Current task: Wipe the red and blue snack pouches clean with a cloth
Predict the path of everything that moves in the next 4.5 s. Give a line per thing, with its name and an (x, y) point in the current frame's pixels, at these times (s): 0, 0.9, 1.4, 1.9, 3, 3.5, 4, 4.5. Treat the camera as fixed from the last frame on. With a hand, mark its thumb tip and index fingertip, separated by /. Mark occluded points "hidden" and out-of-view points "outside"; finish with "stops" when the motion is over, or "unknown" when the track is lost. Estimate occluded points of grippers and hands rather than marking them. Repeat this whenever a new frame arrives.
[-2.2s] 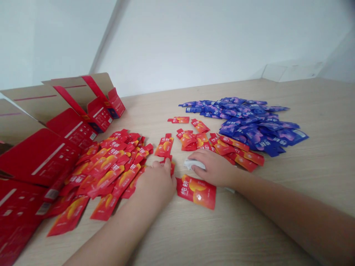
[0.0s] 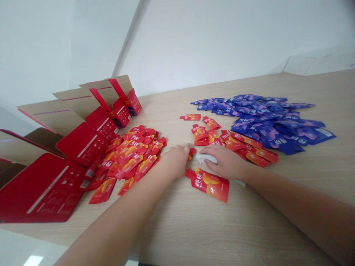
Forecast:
white cloth: (205, 158) (206, 158) (206, 158) (207, 156) (206, 178) (206, 162) (207, 176) (208, 159)
red snack pouch: (209, 184) (209, 184) (209, 184) (209, 184) (207, 177) (207, 172) stops
left hand: (183, 166)/(189, 147) (140, 139)/(133, 132) (141, 137)/(133, 132) (171, 147)/(167, 148) (210, 195)/(207, 157) (205, 186)/(201, 152) stops
right hand: (207, 161)/(200, 155) (207, 161)/(200, 155) (207, 161)/(201, 154) (207, 157)/(201, 152) (206, 179)/(203, 179) (205, 163)/(203, 162) (209, 179)/(208, 180) (209, 162)/(206, 162)

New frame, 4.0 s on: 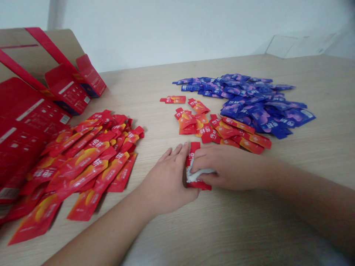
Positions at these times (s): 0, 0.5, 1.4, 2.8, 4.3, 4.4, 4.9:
white cloth: (197, 174) (197, 151) (199, 162) (197, 166) (201, 171) (201, 166) (201, 149)
left hand: (195, 188)/(191, 145) (195, 186)/(190, 146) (197, 184)/(191, 146) (198, 184)/(191, 146) (198, 183)/(192, 148) (198, 183)/(193, 146) (197, 180)/(192, 152)
right hand: (201, 177)/(198, 180) (198, 155)/(194, 154) (200, 166)/(197, 168) (198, 168)/(192, 169) (203, 174)/(199, 176) (203, 171)/(198, 171) (199, 153)/(196, 147)

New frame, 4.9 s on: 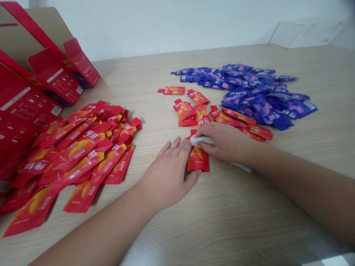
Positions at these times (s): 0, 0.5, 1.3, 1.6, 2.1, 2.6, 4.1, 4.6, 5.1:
white cloth: (201, 140) (201, 139) (201, 139) (201, 141) (198, 168) (197, 140) (194, 149) (200, 137) (198, 140)
red snack pouch: (198, 154) (198, 151) (199, 155) (198, 158) (194, 156) (196, 156) (192, 166) (197, 163) (192, 159)
left hand: (196, 171)/(192, 144) (199, 176)/(212, 171) (201, 174)/(202, 175) (205, 180)/(190, 136) (204, 180)/(190, 137) (201, 174)/(185, 136) (196, 195)/(199, 149) (201, 191)/(197, 147) (202, 181)/(190, 138)
right hand: (199, 144)/(195, 139) (200, 142)/(196, 137) (199, 142)/(196, 139) (199, 144)/(195, 141) (201, 172)/(197, 177) (196, 142)/(193, 139) (195, 149)/(189, 143) (201, 131)/(199, 129) unknown

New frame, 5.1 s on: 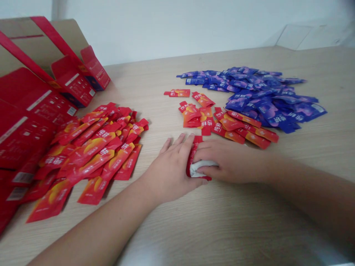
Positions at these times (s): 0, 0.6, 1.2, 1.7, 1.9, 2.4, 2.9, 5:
white cloth: (203, 141) (201, 144) (201, 169) (203, 137) (206, 133) (208, 132) (208, 132) hidden
red snack pouch: (196, 159) (199, 159) (196, 156) (202, 159) (207, 168) (177, 132) hidden hidden
left hand: (206, 181)/(195, 138) (202, 174)/(194, 139) (201, 176)/(195, 140) (203, 180)/(200, 149) (213, 194)/(205, 169) (165, 144)/(168, 140) unknown

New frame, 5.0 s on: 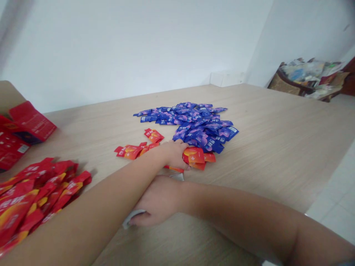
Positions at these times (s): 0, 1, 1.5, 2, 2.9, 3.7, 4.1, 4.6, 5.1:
white cloth: hidden (132, 218) (138, 203) (147, 186) (142, 191) (133, 212) (134, 211) (127, 233) (139, 194)
red snack pouch: (192, 156) (150, 184) (114, 208) (127, 249) (137, 218) (133, 220) (133, 220) (130, 217) (137, 215)
left hand: (190, 169)/(190, 149) (153, 156)/(159, 149) (119, 199)/(126, 183) (114, 226)/(130, 206) (143, 254)/(141, 218) (138, 247)/(132, 191) (137, 246)/(132, 191) (137, 245)/(134, 192) (135, 241)/(132, 194)

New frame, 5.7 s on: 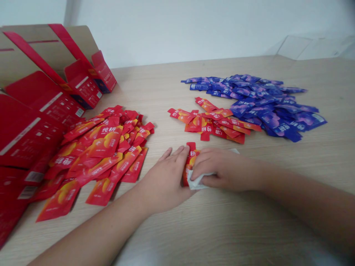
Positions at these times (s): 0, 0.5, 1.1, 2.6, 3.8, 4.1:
white cloth: (197, 180) (201, 142) (208, 139) (200, 157) (204, 144) (197, 187)
left hand: (198, 188)/(192, 149) (205, 200)/(200, 163) (189, 173)/(192, 156) (200, 192)/(193, 145) (202, 190)/(190, 139) (199, 189)/(190, 141)
right hand: (200, 181)/(193, 188) (201, 144)/(196, 143) (210, 141)/(208, 138) (200, 159)/(194, 159) (203, 148)/(198, 145) (199, 190)/(192, 194)

